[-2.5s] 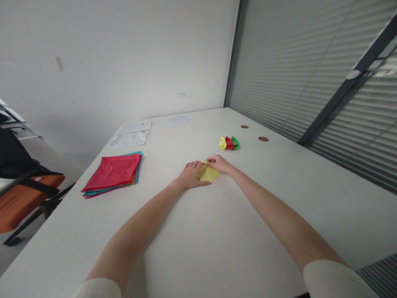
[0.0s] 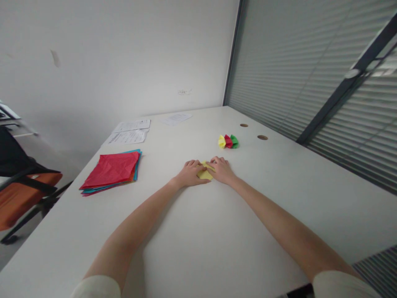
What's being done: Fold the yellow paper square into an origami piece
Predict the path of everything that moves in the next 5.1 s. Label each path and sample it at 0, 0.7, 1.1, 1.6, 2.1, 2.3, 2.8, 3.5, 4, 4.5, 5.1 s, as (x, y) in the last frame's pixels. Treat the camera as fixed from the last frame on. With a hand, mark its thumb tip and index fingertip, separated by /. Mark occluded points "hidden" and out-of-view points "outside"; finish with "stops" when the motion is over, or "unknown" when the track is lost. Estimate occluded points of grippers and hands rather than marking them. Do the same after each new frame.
yellow paper: (206, 172) (206, 172) (206, 173) (208, 171) (208, 171) (208, 171) (208, 171) (206, 155) (203, 152) (201, 153) (203, 163)
left hand: (209, 182)/(207, 170) (209, 179)/(209, 168) (209, 181)/(209, 169) (208, 180)/(210, 168) (210, 183)/(210, 168) (210, 183)/(210, 168) (210, 184)/(208, 160) (202, 157)/(204, 156) (199, 158)/(202, 154) (196, 157)/(198, 154) (193, 151)/(199, 154)
right hand: (207, 168)/(206, 164) (208, 168)/(206, 164) (208, 169)/(206, 163) (213, 178)/(208, 176) (211, 189)/(208, 182) (212, 189)/(208, 182) (215, 168)/(216, 165) (215, 156)/(215, 154) (217, 157)/(212, 150) (216, 158)/(210, 156) (205, 170)/(202, 166)

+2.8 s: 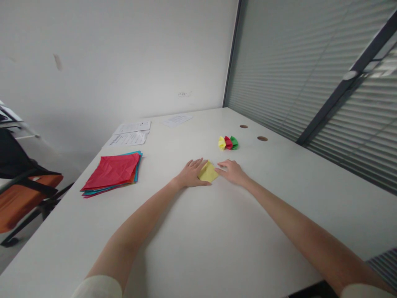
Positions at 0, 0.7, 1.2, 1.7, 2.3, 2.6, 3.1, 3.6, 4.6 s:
yellow paper: (208, 172) (206, 157) (203, 153) (201, 154) (203, 164) (202, 168) (206, 164) (207, 162) (210, 159)
left hand: (210, 186)/(208, 161) (202, 158)/(204, 157) (199, 159)/(202, 155) (197, 158)/(199, 155) (193, 152)/(199, 155) (194, 151)/(196, 152) (200, 152)/(204, 151) (198, 154)/(202, 159) (202, 155)/(203, 160)
right hand: (216, 170)/(216, 166) (215, 157)/(215, 155) (217, 158)/(212, 151) (217, 159)/(211, 157) (206, 171)/(203, 167) (197, 182)/(197, 173) (201, 172)/(196, 165) (204, 168)/(198, 167) (203, 168)/(197, 164)

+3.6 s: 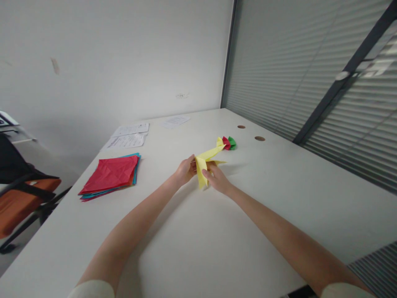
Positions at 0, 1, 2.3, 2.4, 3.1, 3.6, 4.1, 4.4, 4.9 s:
yellow paper: (204, 162) (207, 160) (206, 158) (204, 159) (200, 155) (202, 155) (202, 160) (209, 158) (208, 156)
left hand: (195, 155)/(200, 160) (200, 156)/(200, 161) (200, 157)/(201, 153) (199, 156)/(200, 153) (195, 151)/(195, 151) (199, 156)/(198, 153) (196, 161)/(195, 162) (197, 164)/(197, 163) (192, 152)/(192, 150)
right hand: (201, 169)/(196, 168) (201, 169)/(195, 165) (214, 155)/(213, 157) (217, 152)/(217, 155) (214, 139)/(216, 143) (214, 138)/(216, 143) (208, 148)/(210, 145) (209, 152)/(213, 153) (209, 150)/(213, 151)

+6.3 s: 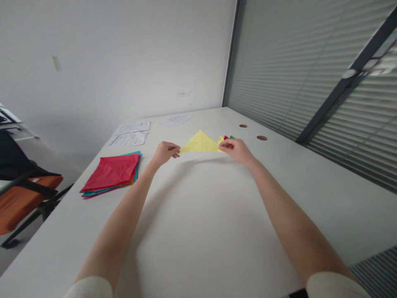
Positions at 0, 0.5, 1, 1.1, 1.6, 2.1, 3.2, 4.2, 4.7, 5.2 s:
yellow paper: (200, 144) (195, 157) (197, 161) (201, 164) (197, 172) (196, 170) (196, 172) stops
left hand: (183, 149)/(181, 152) (190, 156)/(188, 154) (193, 160)/(192, 158) (192, 161)/(192, 160) (191, 176)/(195, 174) (191, 178)/(194, 177) (191, 177)/(191, 179) (191, 174)/(187, 177) (193, 175)/(191, 169) (193, 180)/(192, 171)
right hand: (218, 148)/(219, 149) (211, 157)/(209, 159) (210, 164)/(208, 156) (207, 169)/(205, 159) (206, 169)/(203, 170) (210, 169)/(207, 166) (201, 175)/(202, 177) (198, 169)/(205, 174) (199, 170)/(204, 175) (196, 175)/(200, 176)

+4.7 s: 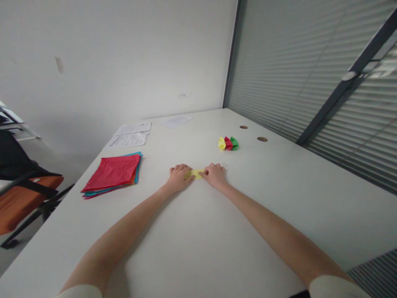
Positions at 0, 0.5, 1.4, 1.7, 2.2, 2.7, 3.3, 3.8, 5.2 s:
yellow paper: (196, 173) (195, 176) (183, 148) (184, 145) (186, 148) (186, 150) (185, 151) (180, 148) (191, 149)
left hand: (193, 176)/(192, 170) (193, 181)/(192, 172) (178, 148)/(182, 147) (179, 148)/(183, 144) (181, 148)/(185, 143) (182, 149)/(185, 147) (185, 151)/(186, 148) (180, 148)/(178, 146) (180, 151)/(176, 149)
right hand: (199, 171)/(205, 176) (197, 176)/(201, 177) (186, 150)/(188, 150) (187, 151)/(186, 151) (188, 147)/(188, 152) (188, 147)/(189, 151) (187, 149)/(188, 154) (190, 148)/(196, 147) (198, 149)/(202, 157)

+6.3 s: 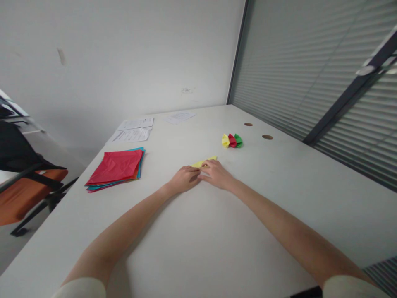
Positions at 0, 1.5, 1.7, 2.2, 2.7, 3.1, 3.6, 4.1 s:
left hand: (200, 180)/(203, 176) (197, 179)/(201, 174) (197, 179)/(200, 174) (197, 178)/(200, 174) (196, 179)/(200, 174) (196, 177)/(200, 173) (195, 176)/(197, 174) (194, 176)/(194, 177)
right hand: (200, 174)/(199, 169) (200, 178)/(198, 171) (207, 172)/(206, 169) (198, 178)/(197, 172) (211, 166)/(210, 165) (200, 176)/(198, 172) (209, 167)/(209, 168) (201, 176)/(202, 171)

